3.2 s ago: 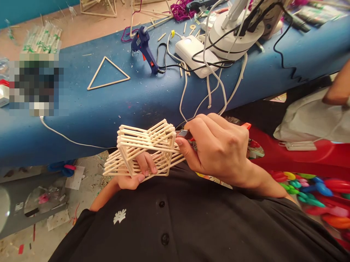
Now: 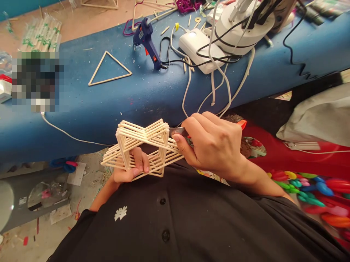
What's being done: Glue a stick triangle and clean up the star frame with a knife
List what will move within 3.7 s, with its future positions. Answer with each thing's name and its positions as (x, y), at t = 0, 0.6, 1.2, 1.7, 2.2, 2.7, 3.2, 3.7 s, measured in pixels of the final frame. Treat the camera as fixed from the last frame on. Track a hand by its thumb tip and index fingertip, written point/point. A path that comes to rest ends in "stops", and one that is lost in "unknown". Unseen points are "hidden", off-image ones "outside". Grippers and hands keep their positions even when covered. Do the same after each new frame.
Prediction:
wooden stick star frame: (142, 148) (136, 151) (139, 151) (142, 151) (142, 150) (143, 148) (145, 148) (147, 137)
orange utility knife: (207, 130) (229, 115) (201, 136) (202, 135) (198, 136) (203, 132) (201, 135) (210, 120)
left hand: (140, 175)/(138, 170) (132, 175)/(132, 172) (135, 177)/(136, 173) (139, 177)/(139, 173) (143, 177)/(141, 172) (140, 179)/(139, 172) (129, 160)/(132, 158) (104, 149)/(136, 128)
right hand: (175, 131)/(187, 136) (218, 109)/(231, 121) (177, 144)/(187, 147) (175, 141)/(185, 144) (171, 139)/(181, 143) (186, 124)/(194, 130) (169, 141)/(162, 127) (174, 119)/(171, 120)

